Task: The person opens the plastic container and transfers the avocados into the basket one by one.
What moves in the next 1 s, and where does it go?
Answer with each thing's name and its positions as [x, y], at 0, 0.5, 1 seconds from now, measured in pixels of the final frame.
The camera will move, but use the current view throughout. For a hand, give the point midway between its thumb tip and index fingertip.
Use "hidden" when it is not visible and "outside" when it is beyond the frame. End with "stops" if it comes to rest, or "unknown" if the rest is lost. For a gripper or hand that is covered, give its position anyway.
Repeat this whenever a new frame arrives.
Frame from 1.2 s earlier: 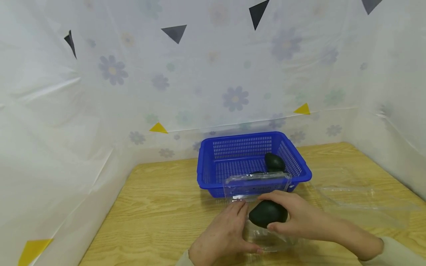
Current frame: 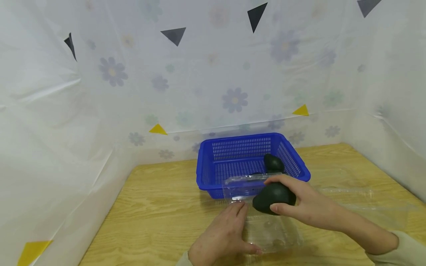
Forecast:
dark green avocado: [274, 198] [276, 191] [280, 175]
right hand: [268, 194] [271, 188] [274, 173]

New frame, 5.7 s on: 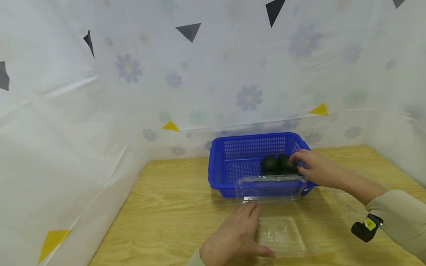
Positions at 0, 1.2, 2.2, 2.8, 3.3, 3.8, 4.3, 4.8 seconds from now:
clear plastic clamshell container: [275, 215] [275, 216] [263, 217] [244, 218] [222, 219] [205, 219] [195, 217] [192, 212]
left hand: [270, 230] [270, 229] [258, 229] [239, 228] [216, 230] [201, 231] [190, 230] [184, 227]
right hand: [295, 165] [296, 225] [282, 227] [263, 226] [240, 225] [223, 224] [212, 221] unknown

